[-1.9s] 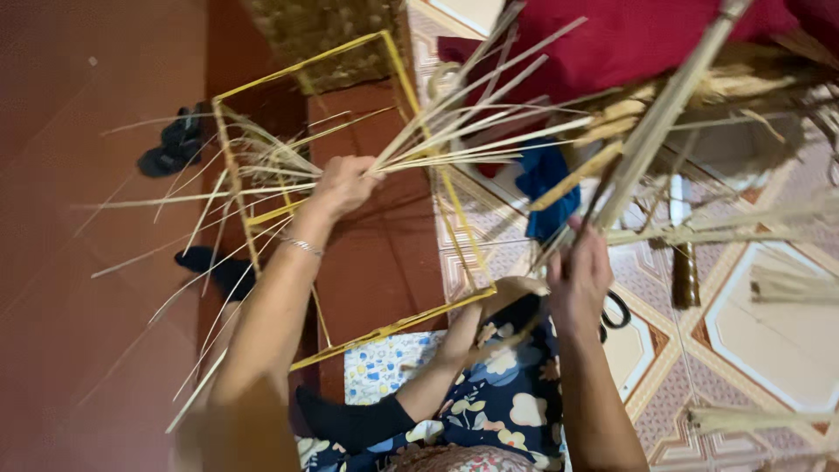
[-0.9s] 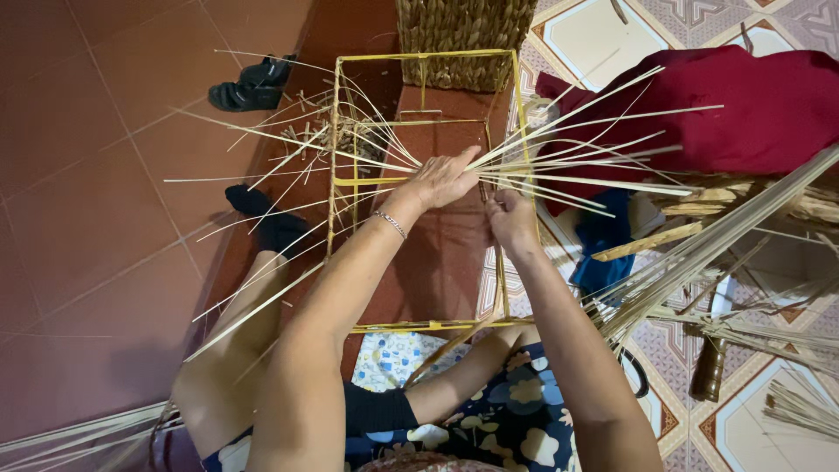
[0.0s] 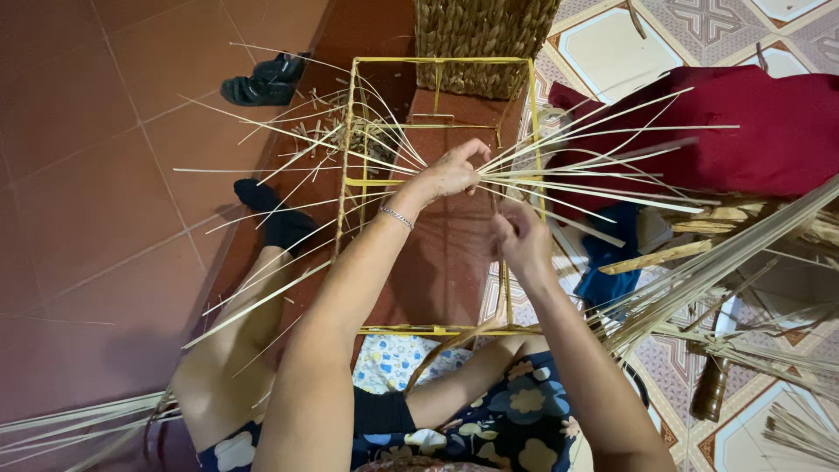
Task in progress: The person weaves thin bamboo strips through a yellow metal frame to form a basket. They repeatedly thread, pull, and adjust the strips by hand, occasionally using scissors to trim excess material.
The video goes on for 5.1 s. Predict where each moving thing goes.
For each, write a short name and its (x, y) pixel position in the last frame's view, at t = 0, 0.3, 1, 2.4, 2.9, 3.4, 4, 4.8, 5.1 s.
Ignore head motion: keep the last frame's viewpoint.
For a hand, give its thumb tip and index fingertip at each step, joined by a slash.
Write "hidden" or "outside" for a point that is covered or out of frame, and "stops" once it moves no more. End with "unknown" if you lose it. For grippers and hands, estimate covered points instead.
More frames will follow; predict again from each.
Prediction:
bundle of thin pale bamboo strips: (465, 177) (471, 181) (483, 185) (492, 176) (492, 176) (497, 176) stops
flat tan binding strip: (502, 295) (488, 283) (512, 266) (499, 257) (513, 256) (525, 256) (524, 256) (467, 253) (492, 247)
left hand: (475, 179)/(487, 162) (474, 182)/(487, 167) (484, 189)/(489, 176) (490, 171)/(497, 165) (484, 166)/(493, 163) (490, 179)/(492, 177) (480, 179)/(489, 176) (491, 179)/(484, 175) (490, 166)/(478, 168)
right hand: (496, 217)/(494, 212) (502, 215)/(484, 188) (502, 200)/(510, 162) (501, 175)/(506, 167) (493, 181)/(503, 170) (496, 183)/(501, 174) (504, 179)/(507, 177) (504, 181)/(506, 176) (499, 186)/(507, 179)

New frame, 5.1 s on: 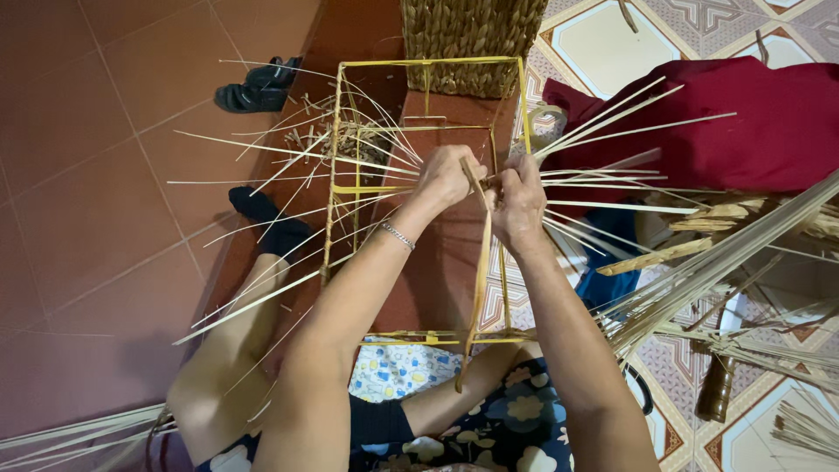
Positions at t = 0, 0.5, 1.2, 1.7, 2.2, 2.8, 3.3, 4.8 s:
bundle of thin pale bamboo strips: (488, 182) (487, 179) (493, 204) (493, 204) (498, 207) (503, 187) (501, 187) (494, 164)
flat tan binding strip: (484, 256) (493, 254) (473, 279) (473, 279) (468, 302) (465, 298) (462, 291) (471, 273)
left hand: (485, 170)/(473, 171) (473, 162)/(468, 165) (453, 185)/(460, 136) (394, 325)/(401, 318) (485, 235)/(488, 220) (495, 186)/(496, 185) (490, 189)/(498, 180) (464, 172)/(473, 149)
right hand: (493, 190)/(501, 183) (490, 190)/(501, 181) (529, 214)/(533, 197) (599, 306)/(594, 303) (536, 203)/(529, 200) (517, 194)/(518, 186) (516, 189)/(522, 187) (586, 284)/(592, 288)

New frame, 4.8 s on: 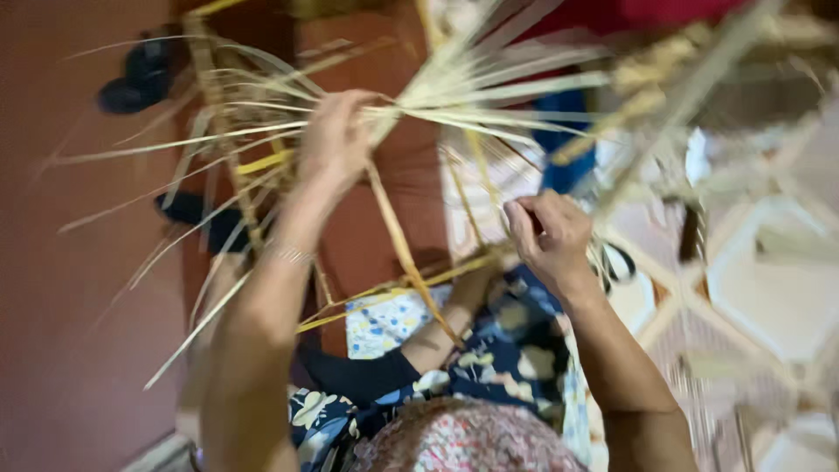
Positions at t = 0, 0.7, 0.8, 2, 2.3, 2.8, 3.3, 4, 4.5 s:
bundle of thin pale bamboo strips: (393, 108) (416, 115) stops
flat tan binding strip: (396, 229) (379, 200) (378, 203) (321, 245) (310, 214) (304, 182) (296, 175) (323, 227) (343, 245)
black-handled scissors: (608, 260) (618, 284) (614, 281) (665, 374) (687, 394) (575, 291) (433, 211) (418, 176) (419, 165)
left hand: (364, 125)/(366, 98) (372, 198)/(372, 170) (375, 203)/(374, 175) (340, 230)/(348, 218) (329, 201)/(342, 192) (329, 162)/(340, 154) (325, 161)/(335, 152) (344, 213)/(352, 203) (360, 234)/(368, 224)
right hand: (513, 207)/(519, 209) (604, 299)/(619, 283) (600, 299)/(619, 280) (651, 392)/(683, 350) (649, 379)/(686, 353) (632, 315)/(566, 289) (494, 180)/(450, 215) (437, 164)/(409, 171) (462, 142)/(412, 165)

